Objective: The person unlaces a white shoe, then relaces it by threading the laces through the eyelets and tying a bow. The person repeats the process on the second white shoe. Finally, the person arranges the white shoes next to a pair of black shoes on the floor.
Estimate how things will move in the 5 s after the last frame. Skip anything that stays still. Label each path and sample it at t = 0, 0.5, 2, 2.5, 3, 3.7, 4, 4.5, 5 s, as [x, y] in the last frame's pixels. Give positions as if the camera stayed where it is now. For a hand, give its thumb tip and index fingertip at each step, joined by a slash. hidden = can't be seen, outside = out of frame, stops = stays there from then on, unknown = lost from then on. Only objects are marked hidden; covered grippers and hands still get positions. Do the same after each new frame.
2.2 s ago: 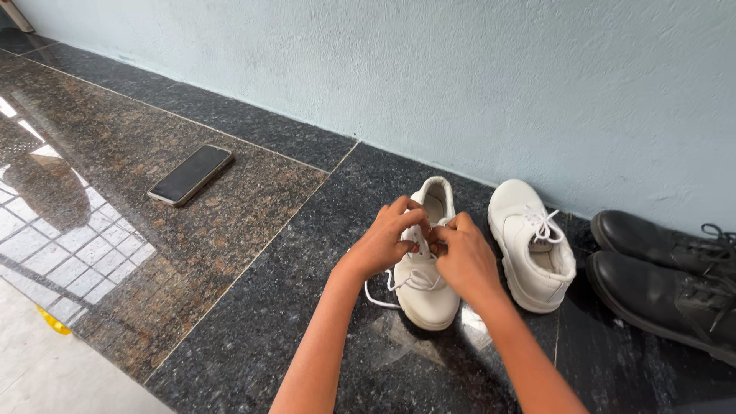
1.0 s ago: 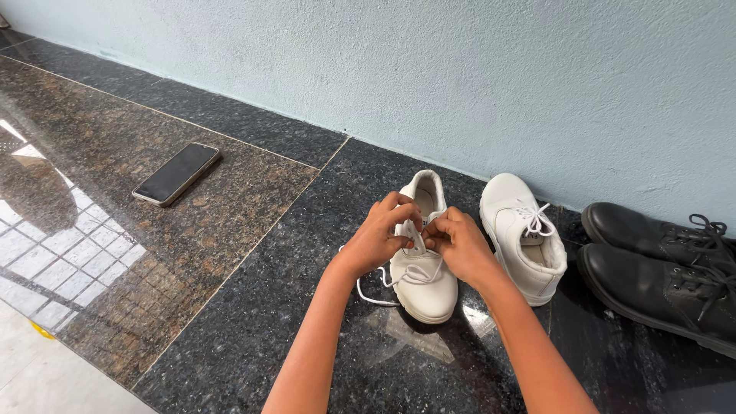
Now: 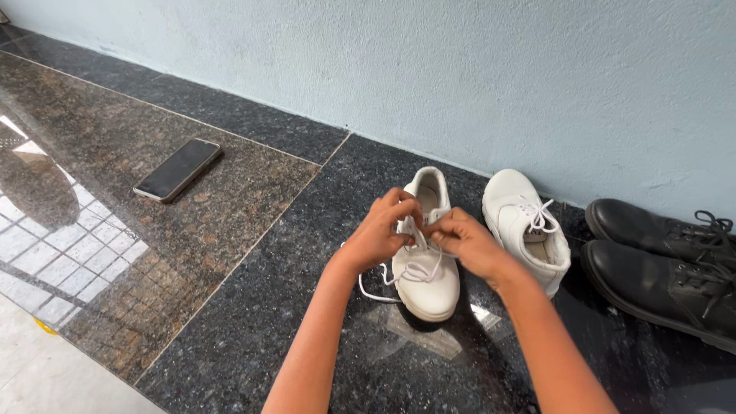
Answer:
white shoe: [425, 253] [427, 246] [436, 242] [436, 242] [436, 242] [436, 242] [435, 255] [433, 241] [438, 224]
white shoelace: [407, 271] [409, 264] [427, 244] [433, 234] [482, 225] [485, 228] [495, 204] [540, 199] [570, 201]
left hand: [411, 246]/[419, 224] [414, 242]/[421, 217] [435, 158]/[442, 148] [432, 155]/[436, 135] [484, 172]/[477, 136] [495, 187]/[487, 122] [442, 228]/[469, 201] [410, 239]/[450, 222] [410, 231]/[451, 208]
right hand: [429, 234]/[418, 235] [435, 238]/[430, 227] [390, 295]/[393, 288] [446, 221]/[438, 211] [496, 180]/[497, 168] [506, 182]/[501, 179] [565, 164]/[563, 159] [703, 160]/[712, 152] [729, 191]/outside

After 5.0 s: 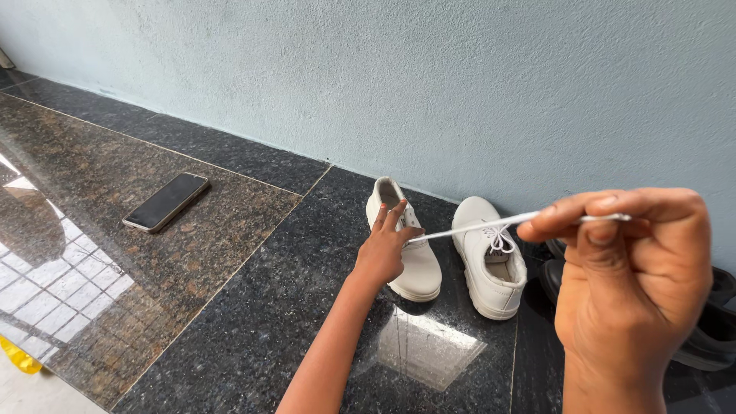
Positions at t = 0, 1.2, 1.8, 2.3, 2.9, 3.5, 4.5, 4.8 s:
white shoe: [409, 251] [403, 255] [405, 255] [403, 261] [403, 266] [405, 268] [401, 264] [401, 262]
white shoelace: [483, 225] [493, 252] [388, 303] [378, 317] [377, 319] [379, 320] [380, 318] [381, 314]
left hand: [384, 258]/[422, 235] [419, 279]/[447, 262] [391, 232]/[398, 217] [392, 253]/[402, 227] [394, 256]/[404, 232] [398, 261]/[405, 234] [397, 259]/[392, 243] [399, 247]/[392, 242]
right hand: [589, 216]/[598, 217] [591, 202]/[588, 204] [446, 214]/[443, 208] [413, 247]/[412, 239] [411, 254]/[409, 246] [412, 256]/[412, 250] [415, 251]/[420, 233] [414, 249]/[420, 232]

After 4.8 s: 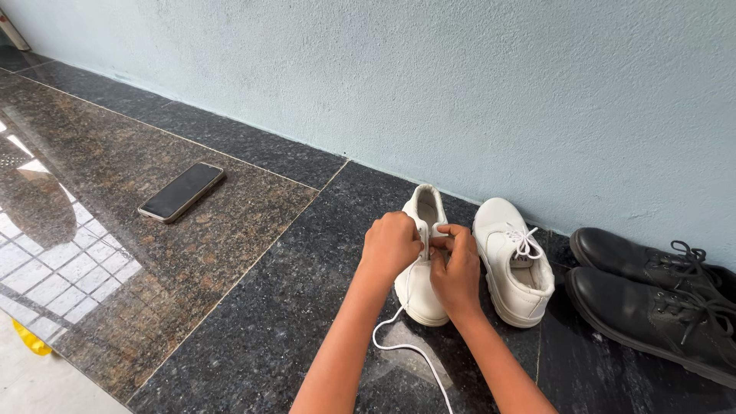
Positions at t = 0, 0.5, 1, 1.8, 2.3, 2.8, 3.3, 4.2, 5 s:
white shoelace: [398, 313] [412, 261] [408, 243] [397, 257] [431, 265] [464, 222] [463, 233] [428, 265] [350, 260]
left hand: [418, 246]/[411, 240] [398, 209]/[390, 208] [310, 153]/[316, 154] [330, 172]/[335, 173] [391, 237]/[398, 227] [452, 223]/[455, 227] [429, 224]/[430, 219] [433, 217]/[429, 216] [432, 223]/[429, 218]
right hand: [435, 248]/[441, 231] [446, 243]/[450, 227] [450, 244]/[446, 232] [431, 264]/[420, 254] [440, 243]/[429, 233] [492, 202]/[484, 200] [527, 195]/[516, 194] [438, 240]/[446, 229] [424, 254]/[443, 237]

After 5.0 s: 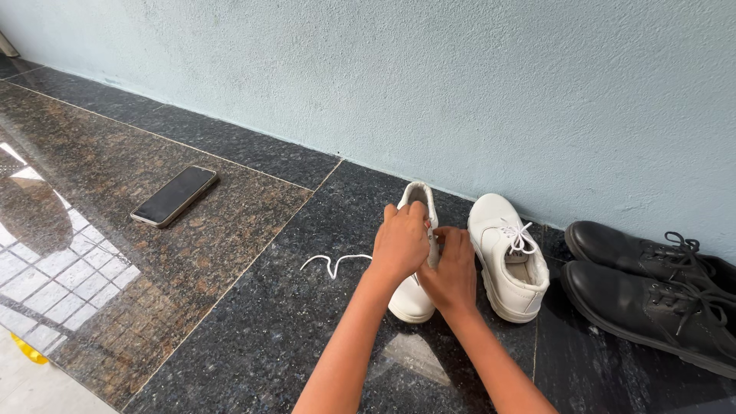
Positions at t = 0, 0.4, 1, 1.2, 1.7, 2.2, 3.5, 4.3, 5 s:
white shoelace: [345, 260] [419, 269] [438, 264] [438, 271] [428, 274] [416, 277] [453, 243] [432, 256] [407, 259]
left hand: [425, 221]/[422, 216] [421, 219]/[421, 217] [428, 249]/[427, 243] [427, 248]/[427, 244] [421, 256]/[426, 248] [414, 259]/[417, 252] [397, 262]/[393, 256] [398, 252]/[416, 216] [396, 251]/[401, 239]
right hand: [418, 253]/[437, 235] [425, 240]/[441, 242] [444, 235]/[440, 238] [443, 236]/[439, 239] [436, 241]/[435, 242] [429, 262]/[430, 252] [642, 186]/[648, 184] [463, 214]/[466, 199] [420, 250]/[418, 244]

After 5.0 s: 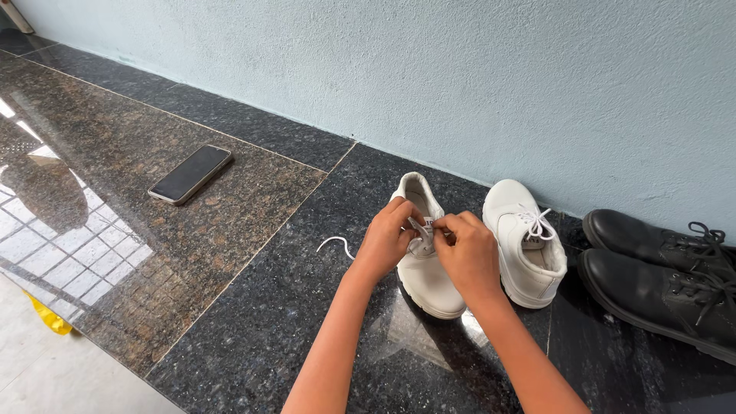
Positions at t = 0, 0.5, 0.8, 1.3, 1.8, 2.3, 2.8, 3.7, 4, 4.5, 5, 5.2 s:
white shoelace: [423, 241] [421, 237] [422, 238] [421, 238] [417, 241] [393, 226] [387, 228] [416, 220] [412, 224] [423, 218] [429, 240] [434, 238]
left hand: [412, 233]/[417, 221] [414, 239]/[419, 221] [415, 238]/[419, 222] [416, 237]/[415, 210] [414, 229]/[407, 225] [307, 178]/[311, 181] [300, 180]/[298, 184] [380, 190]/[388, 187] [379, 188]/[387, 167] [397, 200]/[400, 164] [441, 219]/[444, 196] [439, 216]/[438, 207]
right hand: [437, 233]/[435, 227] [433, 232]/[431, 224] [432, 231]/[432, 226] [431, 234]/[428, 224] [432, 232]/[429, 224] [436, 238]/[432, 227] [439, 240]/[436, 228] [446, 217]/[446, 214] [450, 214]/[454, 203] [449, 196]/[447, 186] [443, 213]/[439, 204] [452, 209]/[451, 199]

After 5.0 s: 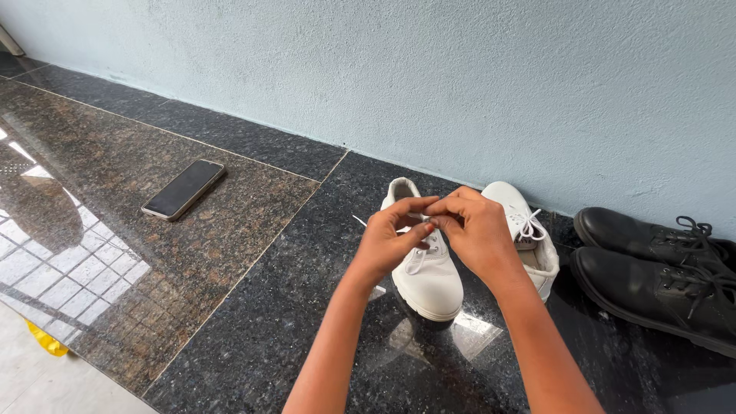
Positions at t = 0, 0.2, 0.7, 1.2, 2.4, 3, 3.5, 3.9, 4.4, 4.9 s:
white shoelace: [421, 247] [426, 245] [419, 246] [426, 226] [436, 245] [435, 243] [445, 223] [452, 218] [446, 235] [423, 236]
left hand: [431, 226]/[433, 203] [430, 222]/[429, 213] [400, 208]/[400, 206] [421, 221]/[420, 221] [431, 235]/[429, 234] [424, 232]/[428, 231] [406, 226]/[414, 210] [397, 223]/[406, 208] [399, 226]/[411, 216] [400, 225]/[415, 214]
right hand: [433, 219]/[428, 211] [442, 215]/[441, 205] [433, 220]/[442, 225] [426, 228]/[439, 232] [441, 229]/[441, 234] [439, 233]/[440, 228] [507, 195]/[503, 195] [570, 172]/[572, 164] [557, 173]/[561, 166] [430, 220]/[428, 220]

